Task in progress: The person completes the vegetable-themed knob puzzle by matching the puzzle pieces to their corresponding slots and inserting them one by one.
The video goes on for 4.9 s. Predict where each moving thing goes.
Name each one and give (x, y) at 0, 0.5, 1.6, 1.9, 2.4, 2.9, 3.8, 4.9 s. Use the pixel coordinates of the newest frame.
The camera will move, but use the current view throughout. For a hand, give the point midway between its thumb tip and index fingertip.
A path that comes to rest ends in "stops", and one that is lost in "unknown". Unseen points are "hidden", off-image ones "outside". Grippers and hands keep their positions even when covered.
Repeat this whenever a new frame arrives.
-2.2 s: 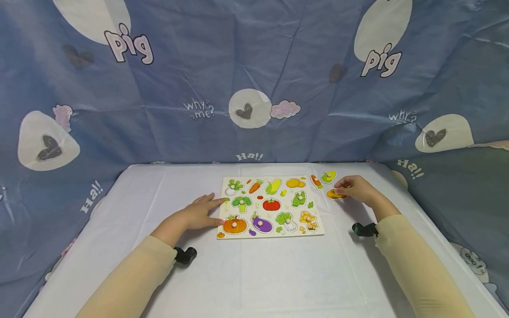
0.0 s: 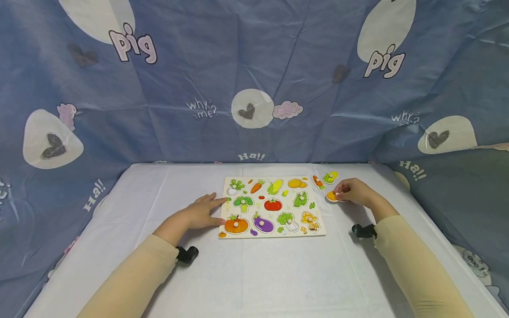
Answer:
yellow-brown potato puzzle piece: (333, 196) (327, 186) (297, 183) stops
right hand: (329, 196) (324, 187) (295, 183) (291, 182) (290, 182) (290, 183) (293, 180) (322, 179)

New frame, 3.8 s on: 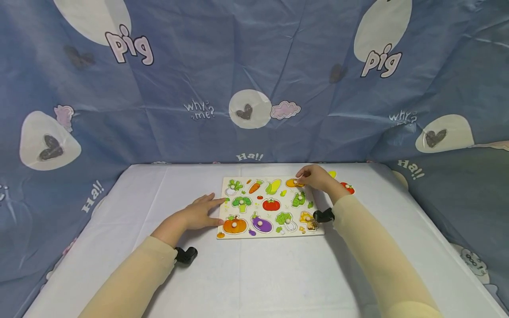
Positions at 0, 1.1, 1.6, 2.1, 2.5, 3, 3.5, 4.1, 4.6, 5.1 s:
red tomato puzzle piece: (348, 188) (348, 188) (348, 188) (346, 188) (346, 188) (346, 187) (345, 188) (342, 186) (330, 188) (317, 189)
right hand: (291, 180) (320, 179) (332, 181) (339, 184) (340, 185) (339, 187) (340, 186) (335, 184) (323, 187) (310, 189)

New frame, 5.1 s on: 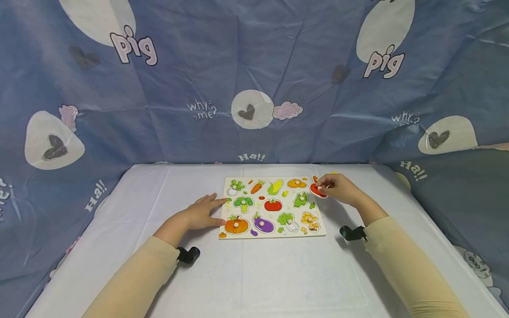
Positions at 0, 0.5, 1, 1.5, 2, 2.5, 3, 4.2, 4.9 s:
red tomato puzzle piece: (319, 190) (304, 192) (291, 197) (279, 201) (274, 204) stops
right hand: (312, 189) (297, 192) (284, 196) (273, 200) (268, 203) (265, 205) (265, 205) (290, 193) (316, 183)

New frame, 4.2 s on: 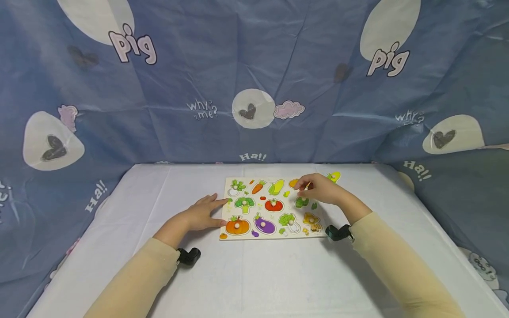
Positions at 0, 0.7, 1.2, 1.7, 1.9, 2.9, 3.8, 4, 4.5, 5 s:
yellow and green corn puzzle piece: (334, 177) (334, 177) (334, 177) (332, 179) (331, 178) (330, 180) (330, 182) (330, 182) (322, 182) (311, 183)
right hand: (292, 193) (318, 184) (326, 178) (327, 175) (327, 174) (326, 177) (327, 179) (326, 178) (318, 178) (306, 178)

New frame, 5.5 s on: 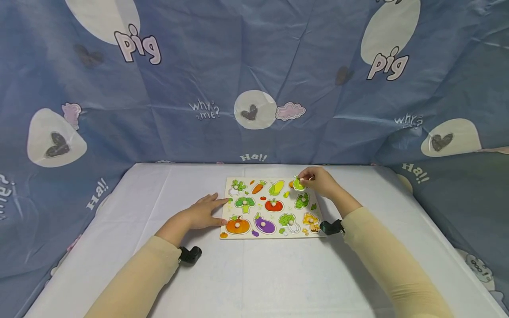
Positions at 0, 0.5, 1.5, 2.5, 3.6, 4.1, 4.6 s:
yellow and green corn puzzle piece: (298, 184) (286, 187) (277, 189) stops
right hand: (294, 180) (282, 183) (273, 186) (269, 187) (271, 186) (280, 182) (294, 181)

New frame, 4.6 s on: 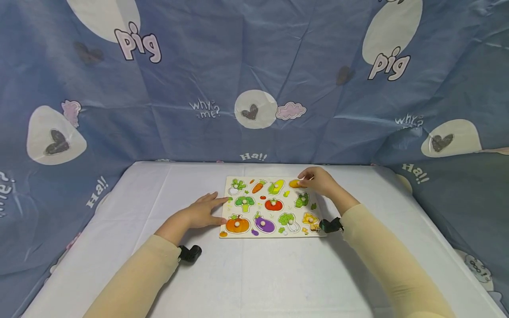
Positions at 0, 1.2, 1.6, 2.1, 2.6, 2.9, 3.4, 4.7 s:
orange carrot puzzle piece: hidden (320, 183) (320, 183) (320, 183) (321, 183) (322, 184) (321, 184) (290, 189)
right hand: (294, 180) (314, 181) (312, 180) (312, 182) (312, 182) (314, 181) (312, 181) (281, 187)

